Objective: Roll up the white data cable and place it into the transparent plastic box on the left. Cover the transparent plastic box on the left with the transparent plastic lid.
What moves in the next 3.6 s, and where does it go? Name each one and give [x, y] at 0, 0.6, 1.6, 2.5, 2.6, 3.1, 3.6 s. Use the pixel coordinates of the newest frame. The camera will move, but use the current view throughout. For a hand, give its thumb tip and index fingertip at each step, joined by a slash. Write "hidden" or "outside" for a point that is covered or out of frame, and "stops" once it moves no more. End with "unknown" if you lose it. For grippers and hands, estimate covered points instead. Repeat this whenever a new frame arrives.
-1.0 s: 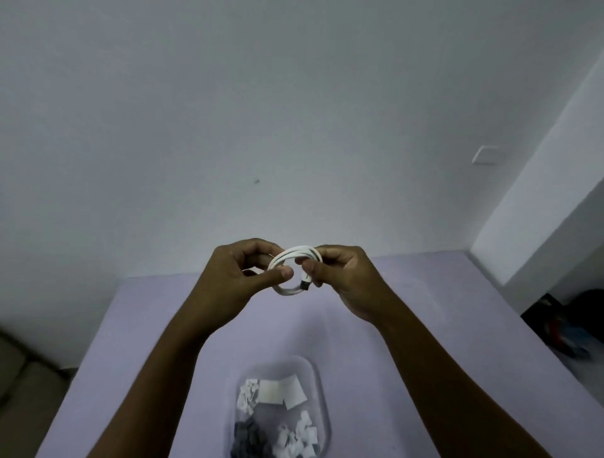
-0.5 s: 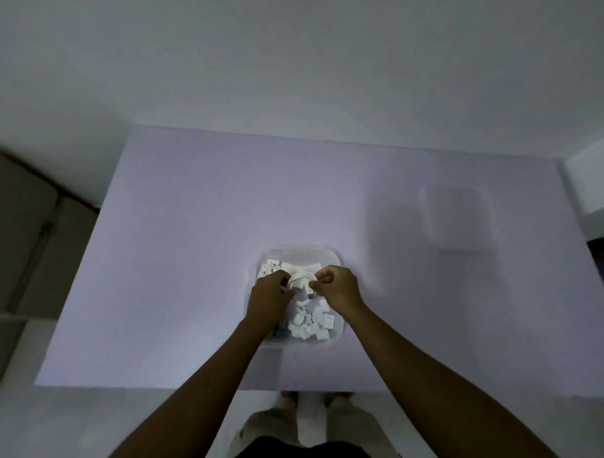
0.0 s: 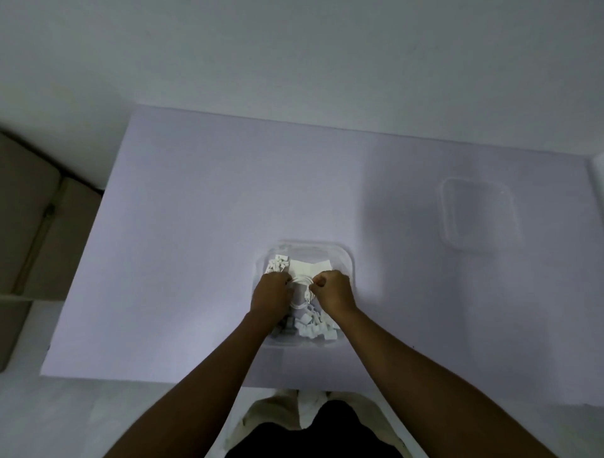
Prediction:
transparent plastic lid: [479, 215] [479, 215] [483, 221] [303, 294] [303, 294] [307, 292] [401, 243]
transparent plastic box with small parts: [304, 295] [304, 295] [304, 295] [304, 295] [304, 295] [304, 293] [392, 247]
left hand: [290, 284]/[290, 282] [373, 229]/[372, 224] [454, 200]/[437, 204] [266, 285]/[250, 278] [265, 291]/[254, 286] [269, 285]/[254, 274] [369, 231]/[354, 231]
right hand: [315, 289]/[321, 296] [426, 238]/[421, 236] [520, 222]/[514, 229] [347, 279]/[347, 285] [345, 279]/[345, 283] [348, 282]/[359, 297] [444, 236]/[449, 251]

